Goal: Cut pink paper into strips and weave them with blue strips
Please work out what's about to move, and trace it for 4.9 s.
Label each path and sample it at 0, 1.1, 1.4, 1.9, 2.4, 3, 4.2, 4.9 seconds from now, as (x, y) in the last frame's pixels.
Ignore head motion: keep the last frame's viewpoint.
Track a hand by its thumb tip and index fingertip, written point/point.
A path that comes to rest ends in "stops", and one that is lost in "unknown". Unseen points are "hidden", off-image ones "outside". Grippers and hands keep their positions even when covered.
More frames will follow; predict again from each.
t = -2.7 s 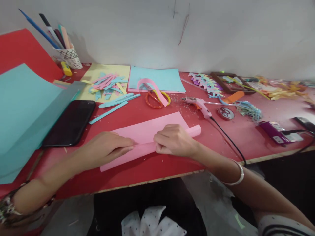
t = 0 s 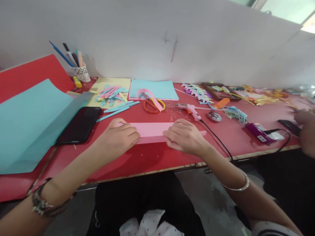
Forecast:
pink paper sheet: (152, 132) (143, 131) (142, 131) (141, 133) (142, 132) (140, 133) (115, 148) (144, 134)
left hand: (137, 135)/(135, 143) (137, 148)/(141, 149) (139, 147)/(138, 149) (124, 147)/(114, 154) (105, 150)/(107, 150) (95, 153)/(108, 149) (130, 119)/(130, 106) (127, 88)/(127, 94)
right hand: (165, 134)/(166, 139) (154, 154)/(153, 150) (147, 148)/(149, 149) (155, 144)/(160, 147) (183, 139)/(184, 143) (173, 144)/(167, 145) (142, 111)/(141, 107) unknown

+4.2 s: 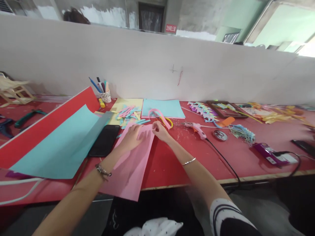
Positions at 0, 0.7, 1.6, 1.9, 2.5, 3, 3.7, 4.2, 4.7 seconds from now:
pink paper sheet: (131, 162) (155, 150) (164, 168) (165, 168) (165, 169) (165, 173) (164, 172) (164, 170) (165, 170)
left hand: (144, 137)/(144, 126) (142, 113)/(142, 116) (145, 143)/(140, 147) (144, 147)/(139, 148) (142, 142)/(139, 143) (137, 152)/(135, 150) (135, 152)/(138, 147) stops

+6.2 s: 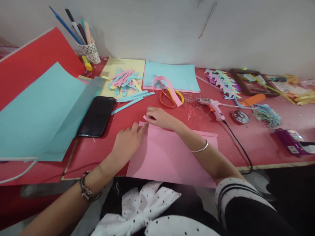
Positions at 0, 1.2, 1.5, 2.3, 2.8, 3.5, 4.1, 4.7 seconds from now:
long pink paper strip: (177, 131) (179, 131) (179, 132) (180, 131) (181, 132) (157, 118) (158, 118) (162, 116)
left hand: (136, 133)/(145, 123) (135, 132)/(150, 124) (134, 132)/(150, 124) (136, 138)/(152, 124) (148, 136)/(154, 130) (161, 140)/(158, 127) (165, 142)/(162, 126) (171, 147)/(165, 126)
right hand: (145, 117)/(152, 121) (152, 120)/(156, 124) (153, 120)/(156, 125) (158, 121)/(162, 126) (158, 122)/(161, 125) (161, 123)/(165, 128) (163, 123)/(167, 127) (166, 123)/(169, 128)

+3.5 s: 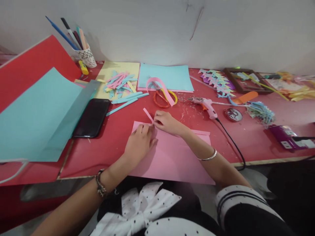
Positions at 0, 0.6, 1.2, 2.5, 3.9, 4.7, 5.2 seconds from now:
pink paper sheet: (168, 152) (168, 153) (168, 153) (169, 153) (159, 156) stops
long pink paper strip: (151, 118) (151, 117) (156, 115) (163, 116) (155, 120) stops
left hand: (155, 139)/(152, 126) (158, 140)/(156, 125) (164, 145)/(158, 125) (163, 145)/(162, 125) (159, 146)/(153, 130) stops
right hand: (155, 122)/(158, 127) (156, 122)/(160, 126) (159, 123)/(163, 127) (167, 122)/(171, 126) (157, 126)/(162, 131) (158, 124)/(163, 129) (161, 127)/(167, 132)

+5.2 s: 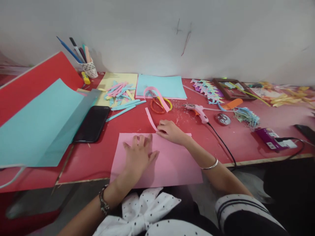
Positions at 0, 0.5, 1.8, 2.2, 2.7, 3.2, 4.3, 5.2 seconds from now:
pink paper sheet: (156, 159) (156, 159) (156, 159) (156, 160) (156, 160) (151, 160) hidden (146, 159)
long pink paper strip: (153, 125) (155, 124) (159, 123) (160, 122) (161, 121) (158, 123) (154, 125) (156, 123)
right hand: (157, 131)/(163, 136) (158, 131)/(164, 133) (163, 131)/(170, 134) (165, 130)/(172, 132) (168, 131)/(173, 135) (168, 132)/(173, 135) (164, 131)/(169, 134) (165, 132)/(169, 135)

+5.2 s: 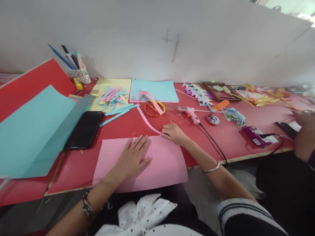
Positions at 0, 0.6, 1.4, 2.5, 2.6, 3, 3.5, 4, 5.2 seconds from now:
pink paper sheet: (141, 162) (141, 162) hidden (141, 161) (141, 161) (141, 161) (141, 161) (141, 161) (68, 130)
long pink paper strip: (150, 126) (150, 124) (152, 123) (151, 125) (150, 126) (153, 123) (153, 124) (154, 122) (153, 115)
right hand: (159, 134)/(163, 137) (160, 132)/(164, 135) (161, 133)/(165, 136) (164, 132)/(169, 136) (164, 131)/(169, 136) (165, 132)/(171, 136) (166, 131)/(172, 135) (167, 127)/(173, 131) (171, 126)/(173, 129)

